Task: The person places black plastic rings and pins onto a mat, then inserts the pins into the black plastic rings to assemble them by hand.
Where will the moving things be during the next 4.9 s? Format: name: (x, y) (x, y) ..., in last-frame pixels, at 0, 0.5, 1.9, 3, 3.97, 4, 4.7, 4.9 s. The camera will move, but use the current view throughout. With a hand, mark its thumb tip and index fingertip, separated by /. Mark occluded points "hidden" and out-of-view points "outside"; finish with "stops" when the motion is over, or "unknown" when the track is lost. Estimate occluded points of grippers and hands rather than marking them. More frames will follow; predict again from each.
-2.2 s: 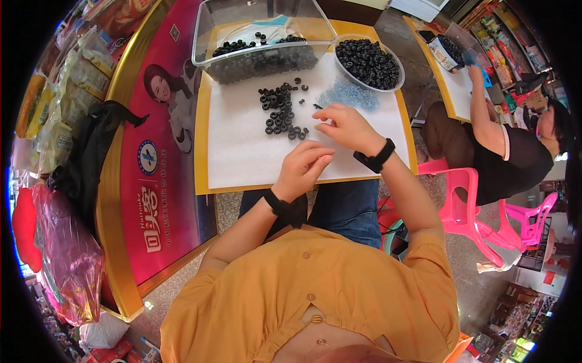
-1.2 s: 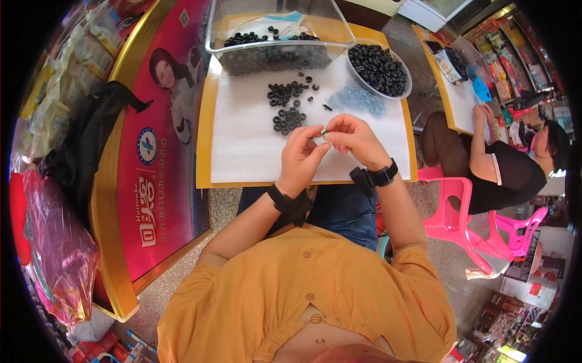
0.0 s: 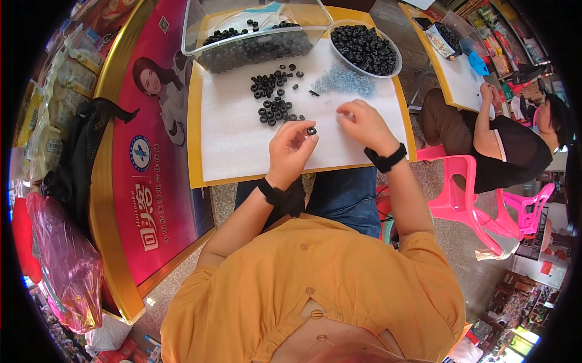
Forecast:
black plastic ring: (311, 131) (315, 132) (321, 140) (319, 134) (322, 137) stops
black plastic pin: (296, 86) (296, 86) (296, 86) hidden (346, 132) (346, 131) (343, 124) (342, 126)
left hand: (315, 138)/(314, 125) (318, 142)/(319, 126) (321, 148)/(325, 130) (321, 142)/(322, 128) (323, 145)/(324, 130) stops
right hand: (345, 119)/(342, 113) (346, 131)/(348, 130) (328, 133)/(328, 134) (302, 85)/(300, 79) (351, 135)/(345, 129) (351, 133)/(345, 127) (351, 124)/(341, 113) (349, 126)/(340, 116)

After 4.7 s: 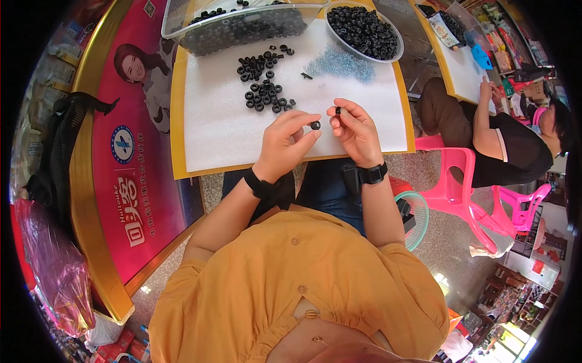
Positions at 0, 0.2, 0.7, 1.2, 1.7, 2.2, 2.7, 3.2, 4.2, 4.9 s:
black plastic pin: (337, 111) (336, 113) (326, 118) (324, 117) (324, 117) (326, 122) (327, 124) (323, 128) (322, 136) (321, 133)
right hand: (346, 110)/(335, 99) (344, 112)/(334, 101) (331, 121)/(329, 101) (326, 120)/(322, 104) (326, 122)/(321, 112) (324, 127)/(319, 115) (327, 131)/(328, 120) (325, 133)/(325, 124) (325, 135)/(320, 134) (329, 130)/(314, 129)

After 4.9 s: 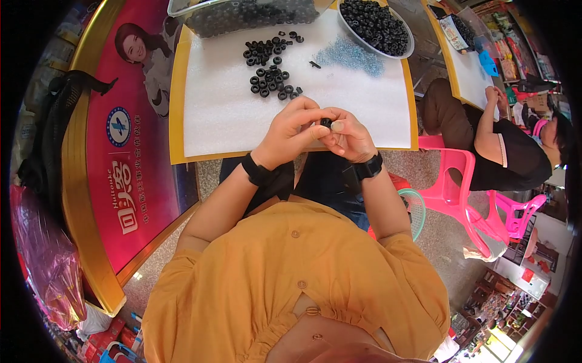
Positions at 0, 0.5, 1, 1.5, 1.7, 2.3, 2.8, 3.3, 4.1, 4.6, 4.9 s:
black plastic pin: (328, 123) (328, 121) (329, 118) (330, 119) (329, 120) (331, 122) (329, 118) (331, 119) (332, 120) (346, 111) (351, 113)
right hand: (335, 121)/(319, 119) (336, 114)/(320, 120) (331, 123)/(330, 115) (330, 124)/(331, 116) (330, 123)/(331, 117) (341, 111)/(327, 121) (334, 119)/(328, 114) (331, 124)/(330, 116) (331, 124)/(331, 117) (354, 110)/(344, 106) (360, 113)/(349, 108)

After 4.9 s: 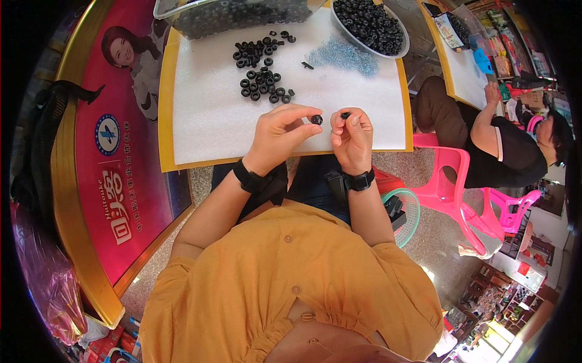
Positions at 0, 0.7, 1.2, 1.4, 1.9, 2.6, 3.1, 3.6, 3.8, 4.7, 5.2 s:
black plastic ring: (316, 119) (317, 121) (317, 124) (318, 126) (317, 129) (316, 124) (317, 126) (382, 91) (348, 122) (346, 146) (347, 157)
black plastic pin: (345, 115) (328, 123) (324, 124) (325, 127) (321, 129) (318, 124) (319, 126) (384, 92) (349, 124) (349, 147) (349, 158)
left hand: (317, 131)/(317, 114) (317, 132)/(317, 115) (315, 133)/(317, 118) (317, 135)/(317, 119) (317, 138)/(319, 122) (316, 133)/(317, 117) (318, 136)/(318, 118) (319, 136)/(321, 113) (326, 135)/(331, 111) (346, 154)/(348, 140) (353, 170)/(352, 149)
right hand: (354, 115)/(343, 111) (328, 128)/(328, 119) (325, 130)/(325, 121) (329, 127)/(324, 121) (323, 125)/(314, 127) (322, 117)/(314, 127) (323, 119)/(314, 126) (389, 81)/(374, 97) (361, 109)/(343, 127) (361, 141)/(348, 143) (361, 146)/(347, 152)

